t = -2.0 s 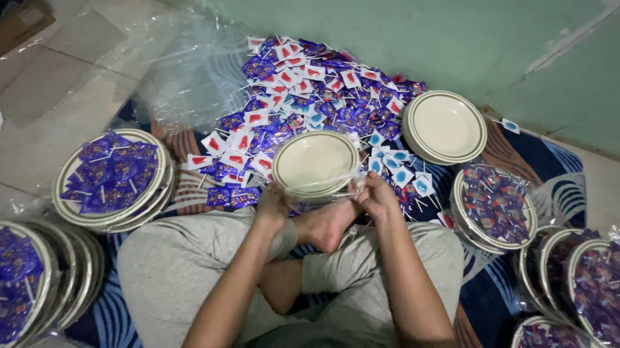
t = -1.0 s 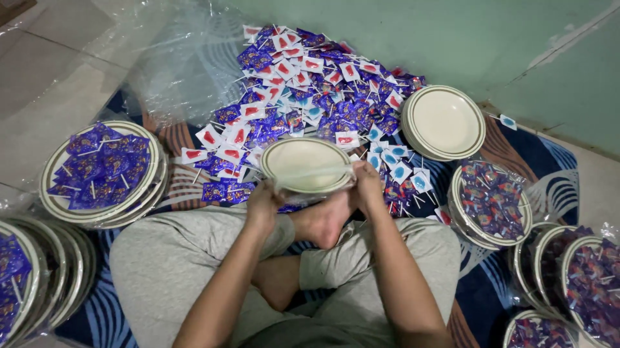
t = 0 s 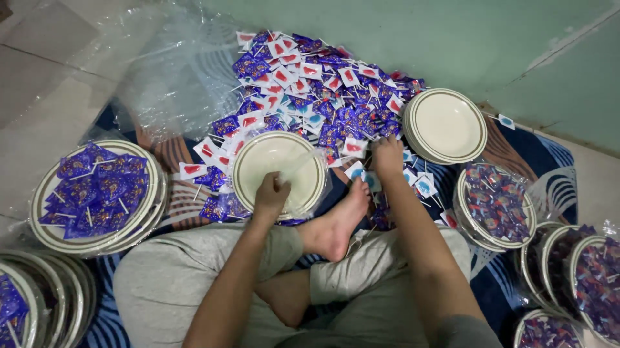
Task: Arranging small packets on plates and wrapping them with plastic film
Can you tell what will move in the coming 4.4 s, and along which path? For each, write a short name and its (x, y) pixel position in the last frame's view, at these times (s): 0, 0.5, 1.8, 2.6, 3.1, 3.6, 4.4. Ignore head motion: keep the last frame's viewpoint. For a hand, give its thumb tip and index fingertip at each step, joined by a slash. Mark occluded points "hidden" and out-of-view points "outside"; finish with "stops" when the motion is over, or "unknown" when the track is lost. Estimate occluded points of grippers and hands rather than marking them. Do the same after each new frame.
purple lollipop packet: hidden (303, 182) (270, 171) stops
purple lollipop packet: hidden hidden (340, 157) (280, 176) (277, 172) (277, 172) hidden
purple lollipop packet: hidden hidden hidden hidden hidden (360, 141) (267, 188)
left hand: (288, 183)/(279, 175) (290, 185)/(283, 178) (296, 189)/(285, 180) (299, 194)/(291, 184) stops
right hand: (374, 148)/(373, 148) (320, 185)/(322, 183) (365, 161)/(364, 161) (306, 185)/(308, 186) (361, 148)/(361, 145) (378, 153)/(380, 152) (319, 186)/(317, 184)

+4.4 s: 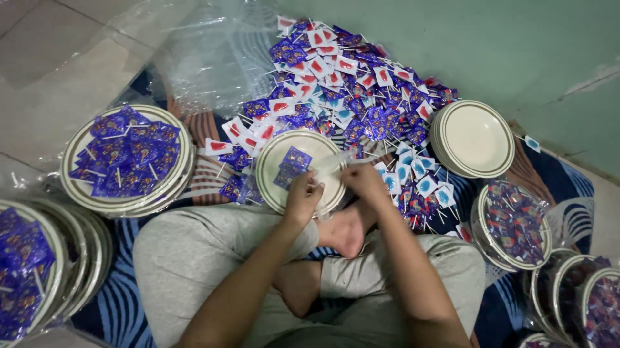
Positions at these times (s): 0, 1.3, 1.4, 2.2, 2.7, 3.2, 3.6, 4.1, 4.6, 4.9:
purple lollipop packet: hidden hidden hidden hidden (372, 135) (306, 163) (304, 160) (304, 160) hidden hidden
purple lollipop packet: hidden hidden hidden hidden hidden (366, 135) (366, 135) (366, 133) (326, 173) (303, 164)
right hand: (343, 181)/(340, 179) (323, 197)/(326, 193) (322, 198)/(324, 194) (373, 111)/(368, 109) (395, 147)/(399, 146) (336, 178)/(341, 177) (354, 157)/(358, 159) (379, 158)/(382, 158) (349, 187)/(348, 185) (322, 176)/(325, 176)

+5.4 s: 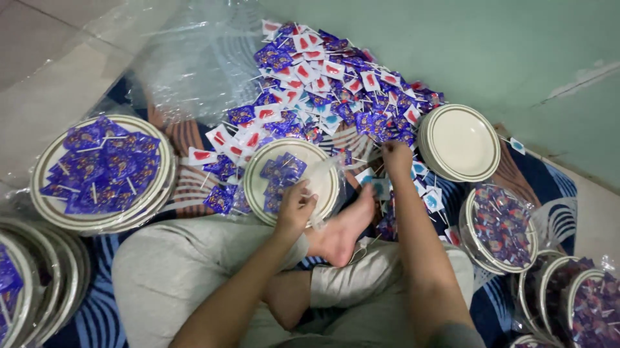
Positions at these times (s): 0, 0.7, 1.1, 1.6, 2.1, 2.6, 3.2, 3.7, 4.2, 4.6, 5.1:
purple lollipop packet: hidden hidden (404, 125) (308, 192) (288, 179) hidden hidden hidden hidden hidden hidden
purple lollipop packet: hidden hidden hidden hidden hidden (375, 101) (364, 158) (296, 195) (281, 193) hidden hidden
left hand: (315, 195)/(306, 181) (314, 194)/(305, 180) (313, 194)/(303, 179) (319, 194)/(309, 180) (318, 195)/(309, 182) (316, 195)/(308, 180) (307, 193)/(297, 177) (250, 180)/(245, 172) (254, 183)/(245, 172) (255, 187)/(245, 173) (247, 183)/(240, 172)
right hand: (384, 145)/(384, 145) (393, 133)/(392, 131) (401, 138)/(402, 140) (325, 196)/(325, 192) (334, 176)/(331, 174) (377, 116)/(371, 110) (389, 162)/(390, 159) (320, 195)/(321, 191) (330, 188)/(324, 185) (400, 154)/(396, 150) (391, 142)/(391, 146)

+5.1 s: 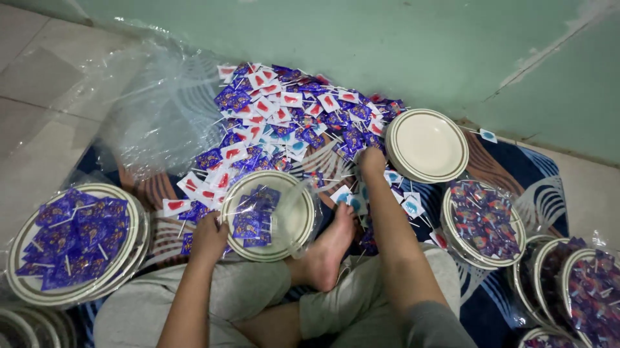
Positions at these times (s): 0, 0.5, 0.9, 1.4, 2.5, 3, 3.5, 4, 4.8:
purple lollipop packet: (356, 149) (325, 206) (271, 210) hidden hidden hidden hidden hidden hidden
purple lollipop packet: hidden hidden hidden hidden hidden hidden (284, 208) (275, 194) (275, 194)
white and red lollipop packet: hidden (361, 159) (361, 159) (361, 159) (359, 156) (358, 203) (358, 203) (358, 203) hidden
right hand: (365, 155)/(366, 159) (348, 213)/(349, 208) (295, 205)/(302, 204) (335, 175)/(332, 173) (373, 152)/(375, 154) (389, 195)/(390, 196) (307, 210)/(306, 205) (299, 198)/(299, 195) (331, 158)/(331, 153)

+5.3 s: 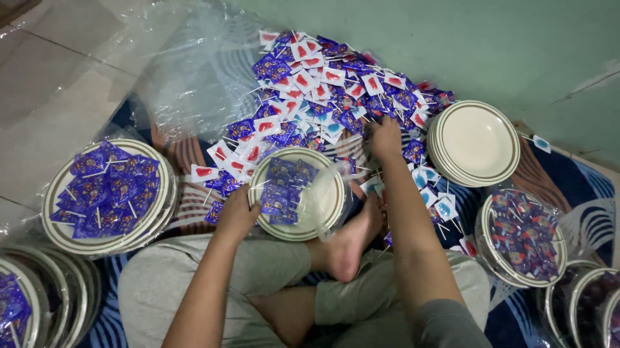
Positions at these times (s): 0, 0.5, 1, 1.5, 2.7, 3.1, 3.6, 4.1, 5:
purple lollipop packet: hidden (350, 127) (364, 197) (333, 194) (373, 188) (326, 200) (308, 182) (307, 179) hidden
right hand: (371, 133)/(371, 128) (350, 131)/(357, 124) (369, 194)/(370, 183) (327, 189)/(328, 179) (375, 186)/(380, 182) (334, 195)/(334, 187) (330, 189)/(328, 181) (387, 148)/(383, 145) (383, 130)/(387, 128)

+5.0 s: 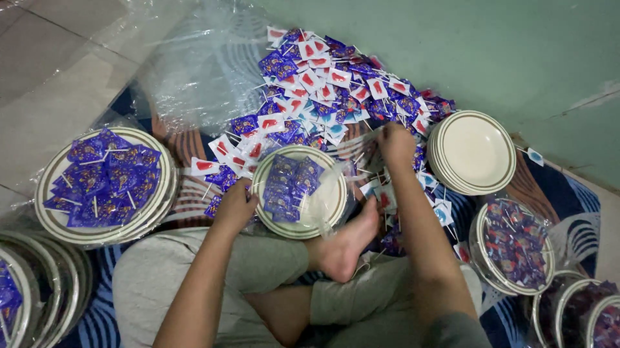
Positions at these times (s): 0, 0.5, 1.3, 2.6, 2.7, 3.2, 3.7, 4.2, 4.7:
purple lollipop packet: hidden (327, 196) (301, 193) (301, 193) (301, 193) hidden hidden hidden hidden
purple lollipop packet: hidden hidden hidden (397, 161) (377, 183) (299, 202) (295, 205) stops
right hand: (382, 135)/(386, 134) (346, 198)/(342, 192) (415, 158)/(413, 156) (415, 169)/(414, 168) (393, 186)/(394, 185) (327, 208)/(328, 208) (322, 135)/(321, 132) (323, 122)/(327, 120) (371, 205)/(373, 201)

